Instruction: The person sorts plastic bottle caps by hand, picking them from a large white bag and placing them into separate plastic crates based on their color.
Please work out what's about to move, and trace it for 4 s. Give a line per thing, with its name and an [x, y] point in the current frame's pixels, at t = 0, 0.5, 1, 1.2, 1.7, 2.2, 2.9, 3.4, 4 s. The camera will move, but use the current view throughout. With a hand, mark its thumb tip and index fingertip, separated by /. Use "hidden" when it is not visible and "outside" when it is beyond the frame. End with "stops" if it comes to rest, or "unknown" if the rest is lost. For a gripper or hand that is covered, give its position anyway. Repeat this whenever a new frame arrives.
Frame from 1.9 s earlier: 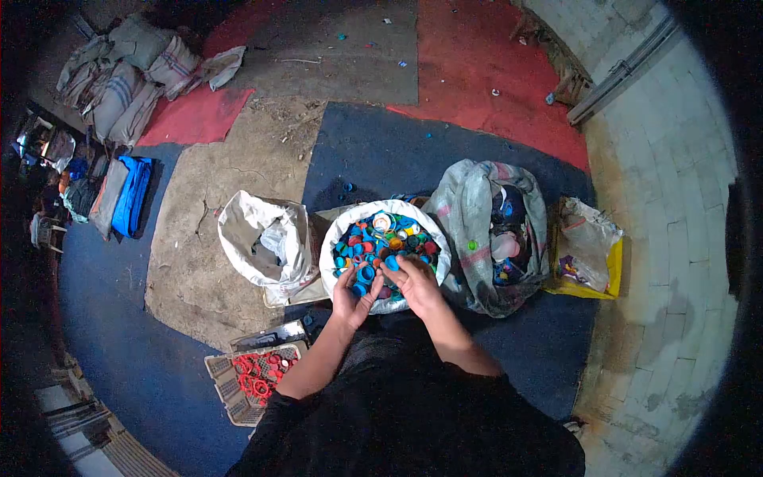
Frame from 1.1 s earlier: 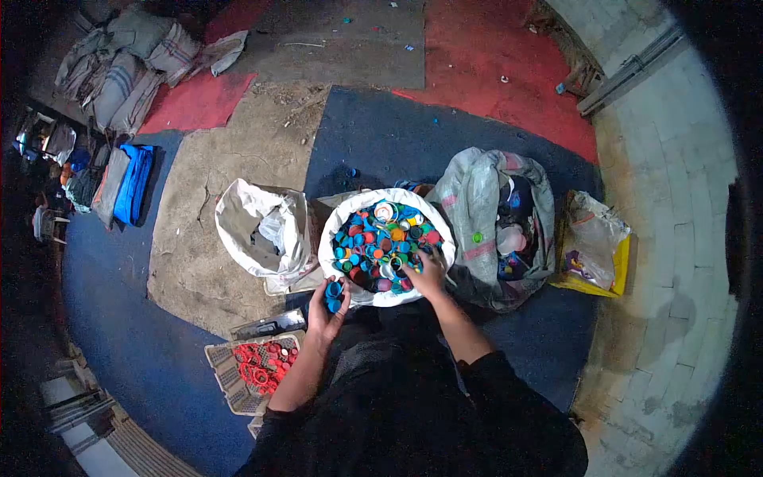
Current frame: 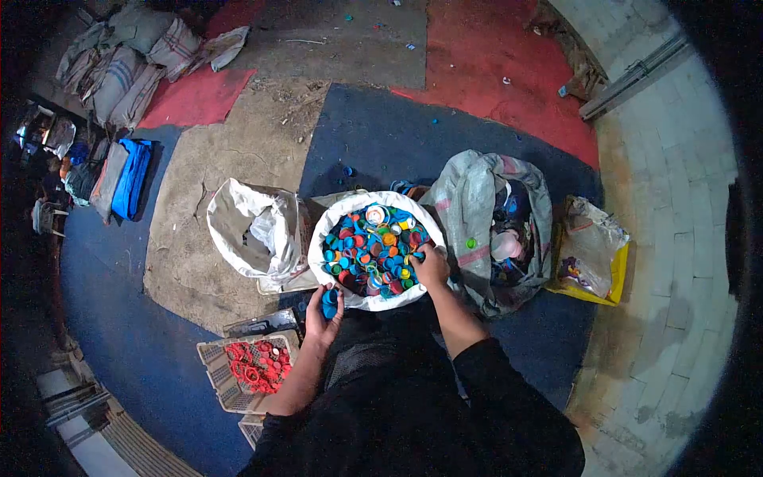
handful of blue bottle caps: [329, 303] [345, 295] [364, 288] [358, 295] [331, 309] [332, 304] [338, 310] [337, 311] [345, 301]
blue bottle cap: [417, 255] [410, 258] [371, 282] hidden hidden hidden hidden hidden hidden
left hand: [319, 287]/[328, 287] [333, 278]/[344, 275] [346, 271]/[368, 265] [348, 272]/[370, 268] [318, 297]/[331, 295] [319, 292]/[333, 290] [326, 298]/[340, 296] [325, 297]/[337, 296] [333, 285]/[347, 283]
right hand: [412, 257]/[423, 251] [406, 268]/[415, 256] [374, 292]/[378, 279] [357, 306]/[358, 294] [388, 275]/[401, 254] [369, 245]/[369, 232] [381, 252]/[383, 239] [385, 260]/[384, 250] [398, 262]/[401, 257]

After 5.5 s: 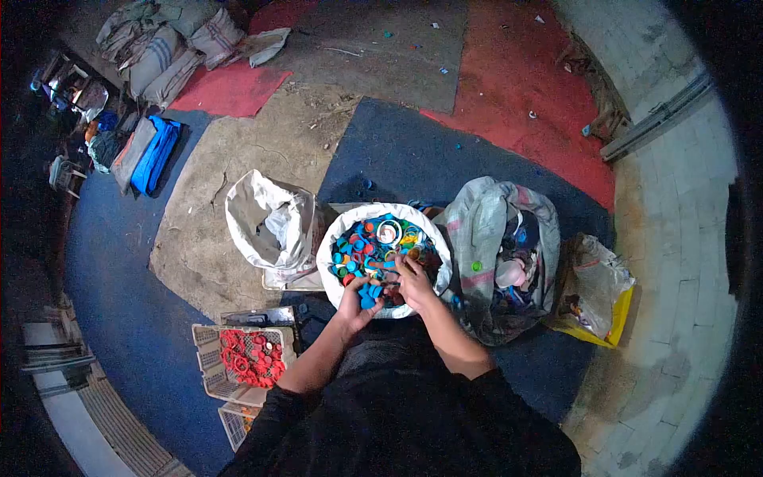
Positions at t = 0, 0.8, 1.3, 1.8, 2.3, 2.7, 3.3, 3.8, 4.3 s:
handful of blue bottle caps: [368, 295] [372, 295] [373, 296] [371, 297] [365, 293] [363, 291] [336, 294] stops
left hand: [365, 276]/[374, 283] [367, 277]/[376, 286] [368, 277]/[377, 286] [367, 281]/[377, 287] [360, 279]/[371, 284] [358, 271]/[371, 270] [330, 281]/[337, 281] [327, 274]/[332, 276] [327, 275]/[333, 277]
right hand: [400, 257]/[391, 258] [412, 257]/[404, 260] [402, 255]/[395, 259] [400, 255]/[395, 260] [397, 254]/[396, 254] [366, 295]/[369, 286] [389, 267]/[399, 250] [400, 219]/[396, 212] [392, 224]/[389, 215]

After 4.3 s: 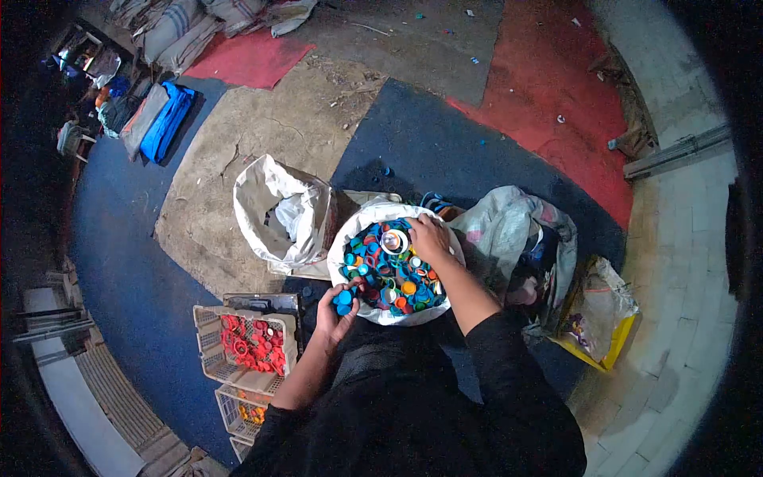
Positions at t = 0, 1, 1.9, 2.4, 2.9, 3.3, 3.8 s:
handful of blue bottle caps: [345, 301] [362, 299] [339, 317] [330, 318] [331, 312] [348, 307] [360, 301]
blue bottle cap: hidden hidden hidden hidden [388, 285] [403, 294] [373, 301]
left hand: [339, 285]/[344, 288] [360, 283]/[367, 285] [332, 302]/[339, 307] [322, 303]/[330, 308] [326, 294]/[334, 300] [345, 289]/[356, 293] [353, 281]/[372, 282]
right hand: [412, 231]/[409, 221] [422, 270]/[423, 260] [383, 307]/[381, 296] [369, 262]/[373, 254] [385, 284]/[391, 282] [406, 291]/[409, 280] [376, 309]/[383, 305]

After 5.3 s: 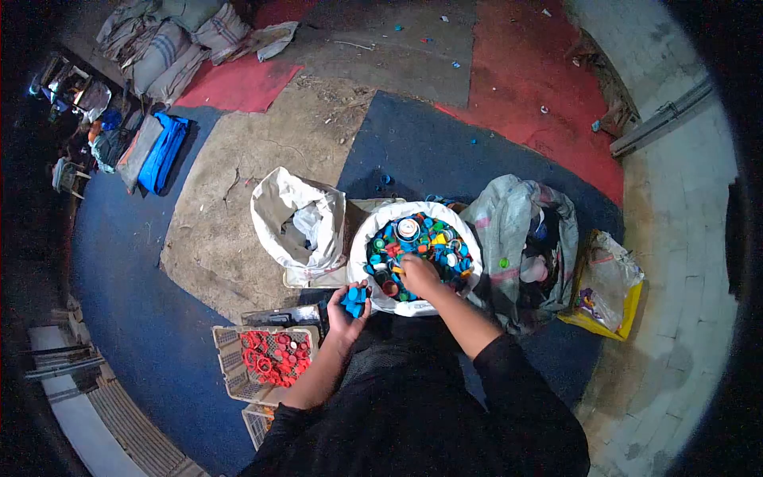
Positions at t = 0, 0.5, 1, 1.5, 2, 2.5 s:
handful of blue bottle caps: [354, 301] [367, 293] [371, 294] [364, 299] [388, 287] [393, 283]
blue bottle cap: hidden [420, 259] [420, 260] [421, 259] [435, 268] hidden
left hand: [344, 287]/[354, 284] [359, 279]/[370, 276] [363, 280]/[374, 277] [357, 284]/[367, 281] [380, 271]/[395, 271] [389, 266]/[404, 262]
right hand: [403, 276]/[405, 269] [420, 266]/[422, 257] [420, 269]/[424, 257] [416, 264]/[420, 256] [443, 268]/[431, 259] [402, 298]/[400, 276]

